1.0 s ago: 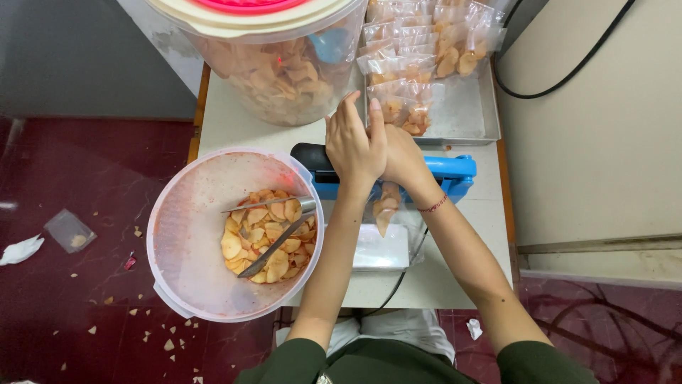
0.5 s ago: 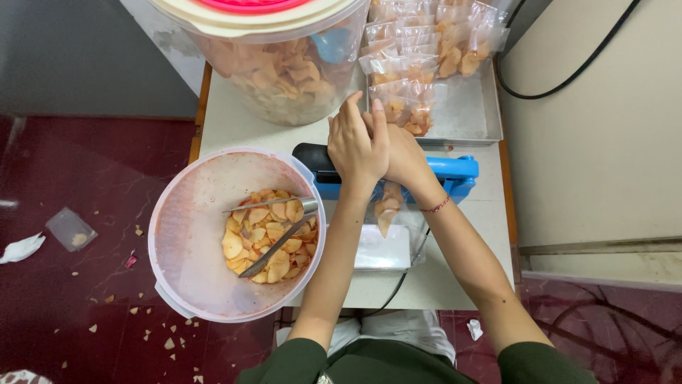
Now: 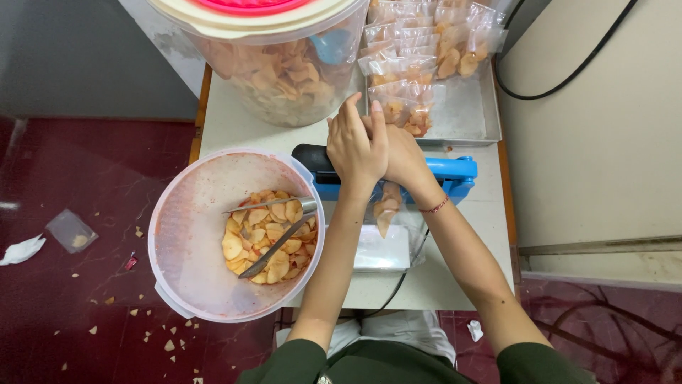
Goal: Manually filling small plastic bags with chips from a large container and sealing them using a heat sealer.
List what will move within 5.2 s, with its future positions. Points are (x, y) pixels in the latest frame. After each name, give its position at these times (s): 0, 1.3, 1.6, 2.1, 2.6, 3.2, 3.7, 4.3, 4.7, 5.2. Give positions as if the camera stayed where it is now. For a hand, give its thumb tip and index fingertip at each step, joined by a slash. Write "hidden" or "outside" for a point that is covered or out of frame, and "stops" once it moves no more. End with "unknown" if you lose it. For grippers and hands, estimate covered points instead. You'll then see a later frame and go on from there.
blue heat sealer: (384, 174) (384, 172) (384, 172) (383, 176) (392, 195) (391, 173) stops
small clear bag of chips: (388, 207) (388, 207) (388, 207) (388, 207) (388, 207) (386, 198) (391, 198) (391, 196) (394, 203) (407, 224)
left hand: (376, 105)/(360, 95) (363, 114)/(363, 112) (363, 113)/(363, 114) (358, 114)/(357, 116) (403, 161)/(408, 154) (378, 226)/(359, 208) (385, 215)/(363, 196) (384, 211)/(362, 192) (386, 230)/(366, 204) (402, 264)/(393, 232)
right hand: (360, 144)/(357, 138) (362, 145)/(365, 138) (364, 148)/(365, 136) (361, 152)/(361, 140) (397, 119)/(391, 114) (408, 203)/(401, 211) (409, 207)/(403, 214) (410, 207)/(403, 216) (432, 212)/(413, 211) (442, 229)/(438, 224)

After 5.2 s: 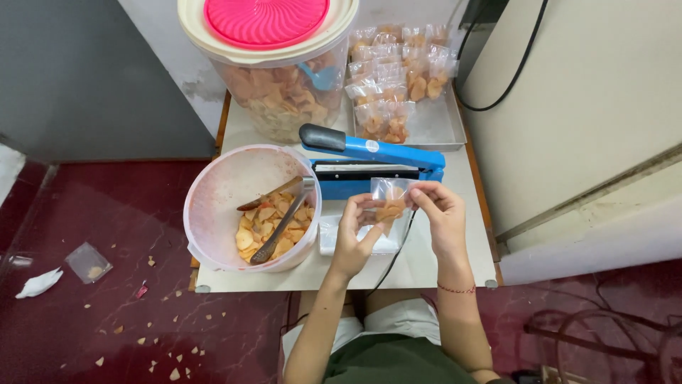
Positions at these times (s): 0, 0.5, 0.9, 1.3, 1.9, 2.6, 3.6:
small clear bag of chips: (390, 204) (369, 209) (367, 187) (367, 185) (367, 189) (366, 186) (365, 184)
left hand: (383, 221)/(374, 197) (375, 197)/(374, 202) (374, 177)/(370, 184) (374, 176)/(369, 181) (372, 177)/(370, 184) (376, 175)/(367, 185) (378, 173)/(368, 184)
right hand: (412, 191)/(409, 187) (402, 179)/(399, 175) (368, 125)/(366, 130) (363, 131)/(365, 148) (360, 136)/(366, 153) (360, 134)/(364, 151) (361, 135)/(362, 148)

